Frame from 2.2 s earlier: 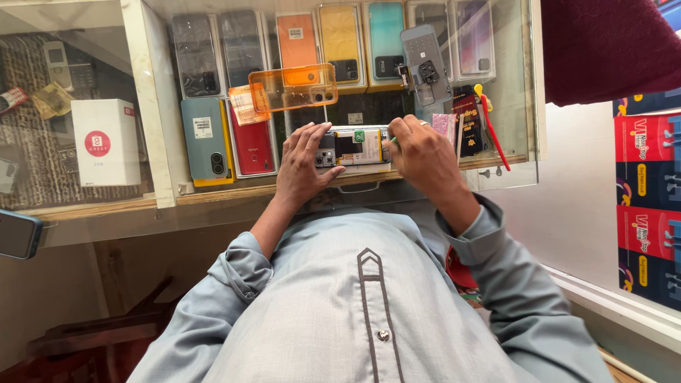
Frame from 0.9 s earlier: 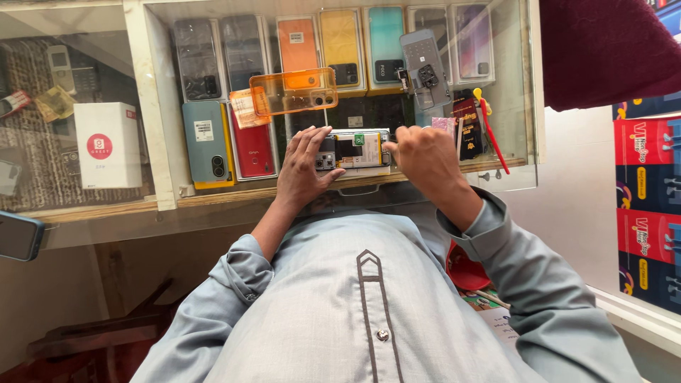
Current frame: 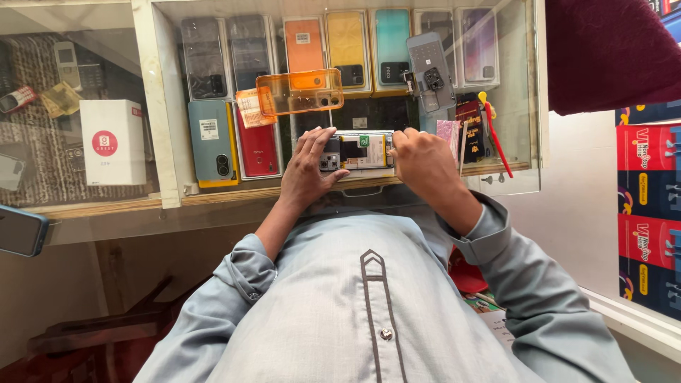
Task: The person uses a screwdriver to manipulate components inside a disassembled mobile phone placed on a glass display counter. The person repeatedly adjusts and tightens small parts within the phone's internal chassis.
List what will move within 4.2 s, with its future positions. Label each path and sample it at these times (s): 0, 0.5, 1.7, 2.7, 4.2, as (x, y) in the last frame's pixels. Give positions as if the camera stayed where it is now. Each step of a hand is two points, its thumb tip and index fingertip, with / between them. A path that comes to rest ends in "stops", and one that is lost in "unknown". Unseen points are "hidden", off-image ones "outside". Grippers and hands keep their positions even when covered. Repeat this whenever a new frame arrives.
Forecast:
green and yellow screwdriver: (393, 152) (392, 152) (399, 153) (407, 154) (417, 163)
left hand: (349, 173)/(331, 128) (335, 147)/(323, 124) (313, 106)/(309, 97) (362, 143)/(359, 134) (374, 160)/(372, 148)
right hand: (387, 152)/(400, 148) (391, 149)/(408, 154) (392, 151)/(399, 143) (403, 153)/(409, 148) (413, 163)/(419, 156)

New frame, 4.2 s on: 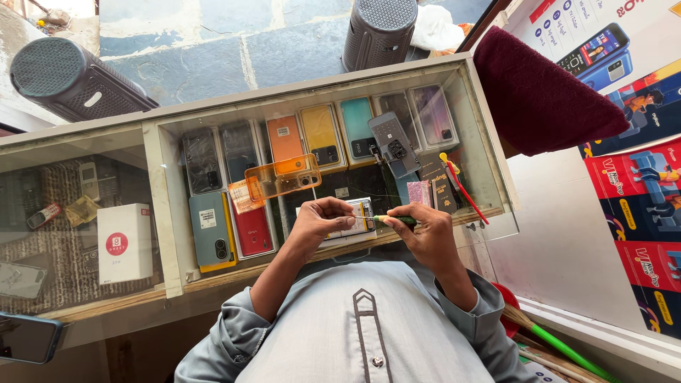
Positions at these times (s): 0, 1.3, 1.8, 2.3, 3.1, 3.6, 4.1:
green and yellow screwdriver: (389, 219) (388, 222) (386, 222) (386, 225) (410, 211) (392, 208) (391, 207)
left hand: (353, 221)/(351, 210) (350, 222)/(349, 213) (348, 221)/(348, 215) (347, 221)/(347, 215) (335, 240)/(328, 200) stops
right hand: (386, 220)/(391, 212) (384, 222)/(387, 216) (381, 223)/(386, 215) (380, 225)/(383, 218) (403, 210)/(412, 205) (383, 208)/(393, 204) (381, 207)/(391, 203)

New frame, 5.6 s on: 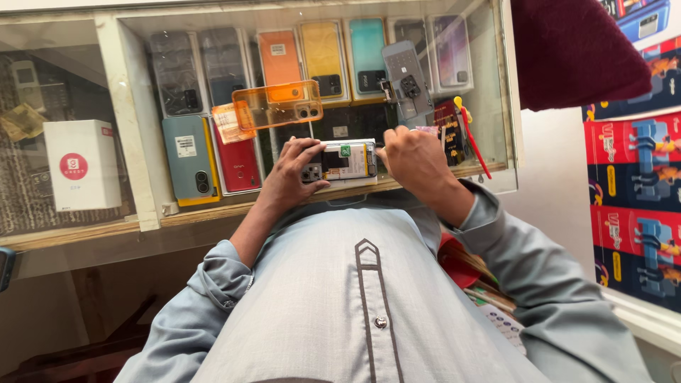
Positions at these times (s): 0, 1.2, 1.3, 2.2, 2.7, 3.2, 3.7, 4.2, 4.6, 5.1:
green and yellow screwdriver: (381, 152) (383, 154) (376, 150) (383, 153) (395, 156) (383, 160) (383, 168) stops
left hand: (328, 187)/(323, 145) (327, 189)/(321, 145) (325, 190)/(320, 145) (280, 104)/(277, 103) (280, 104)/(274, 102) (330, 145)/(336, 144) (330, 152)/(339, 152) (332, 156)/(339, 157) (333, 161)/(340, 162) (319, 167)/(318, 157)
right hand: (377, 153)/(396, 150) (375, 155)/(389, 148) (376, 152)/(402, 156) (380, 153)/(395, 152) (386, 157)/(396, 148) (375, 162)/(383, 153) (375, 166)/(382, 159) (375, 172)/(380, 163) (377, 168)/(378, 160) (372, 166)/(379, 158)

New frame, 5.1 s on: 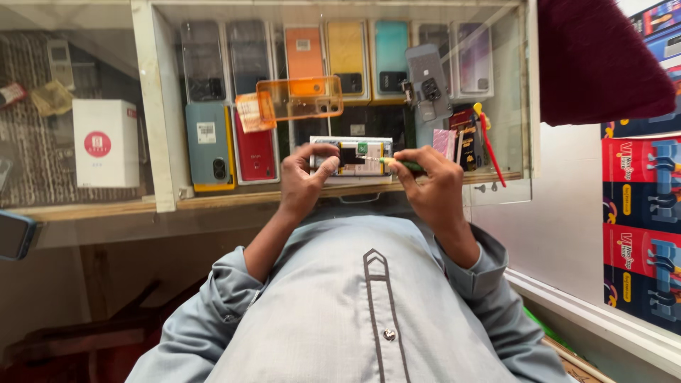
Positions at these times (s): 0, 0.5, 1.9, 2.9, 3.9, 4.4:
green and yellow screwdriver: (399, 163) (352, 144) (334, 147) (340, 145) (364, 143) (352, 143)
disassembled mobile phone: (352, 159) (340, 162) (336, 166) (346, 164) stops
left hand: (337, 161)/(336, 151) (333, 184)/(333, 144) (331, 180)/(329, 147) (337, 152)/(333, 146) (330, 154)/(333, 151) (330, 155)/(334, 149)
right hand: (392, 163)/(398, 156) (345, 147)/(357, 144) (330, 149)/(342, 145) (338, 146)/(347, 141) (354, 144)/(365, 138) (343, 145)/(353, 138)

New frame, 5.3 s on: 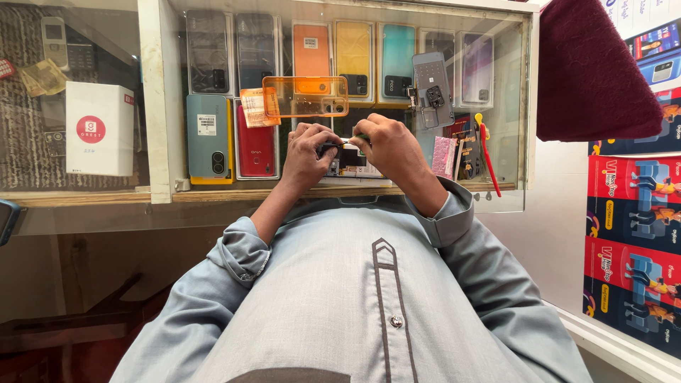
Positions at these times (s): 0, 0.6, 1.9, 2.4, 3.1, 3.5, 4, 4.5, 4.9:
green and yellow screwdriver: (358, 138) hidden hidden hidden (350, 140) (391, 155) (398, 163) stops
disassembled mobile phone: (349, 161) (350, 166) (356, 167) (355, 171) (365, 177) stops
left hand: (335, 151)/(339, 145) (335, 152)/(334, 131) (332, 152)/(331, 137) (332, 155)/(331, 139) (298, 112)/(294, 109) (295, 94)/(292, 92) (310, 89)/(303, 92) (337, 131)/(333, 122) (344, 139)/(346, 137)
right hand: (350, 141)/(358, 134) (346, 144)/(345, 138) (334, 141)/(349, 140) (340, 144)/(346, 140) (341, 142)/(350, 136) (382, 153)/(387, 146) (387, 162)/(393, 155) stops

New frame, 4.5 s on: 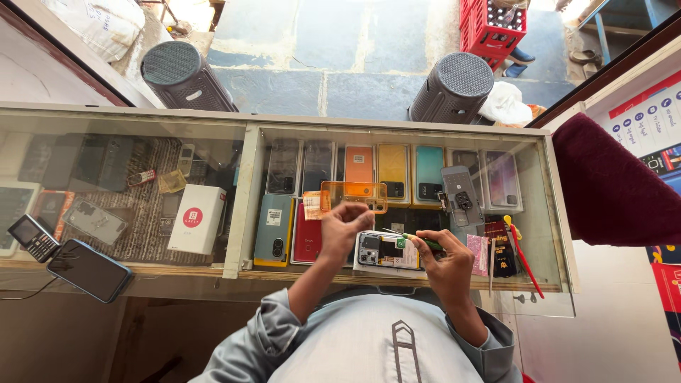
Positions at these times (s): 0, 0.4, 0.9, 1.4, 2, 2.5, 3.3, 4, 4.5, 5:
green and yellow screwdriver: (421, 242) (419, 239) (420, 243) (418, 248) (419, 252) (420, 251) (426, 250) (423, 247) (421, 240) (405, 226)
disassembled mobile phone: (388, 252) (388, 252) (388, 252) (388, 252) (388, 252) (388, 252) (390, 249) (391, 247) (391, 237) (385, 240)
left hand: (371, 215)/(368, 209) (377, 222)/(379, 221) (379, 226)/(381, 224) (382, 235)/(383, 233) (381, 249)/(384, 250) (382, 247)/(384, 249) (359, 248)/(356, 241) (377, 274)/(376, 223) (383, 263)/(371, 218) (380, 264)/(375, 224)
right hand: (414, 240)/(418, 233) (413, 239)/(418, 232) (413, 244)/(417, 237) (420, 251)/(422, 245) (413, 253)/(427, 232) (410, 253)/(426, 231) (415, 251)/(432, 231) (415, 248)/(431, 228) (410, 242)/(425, 223) (401, 228)/(412, 208)

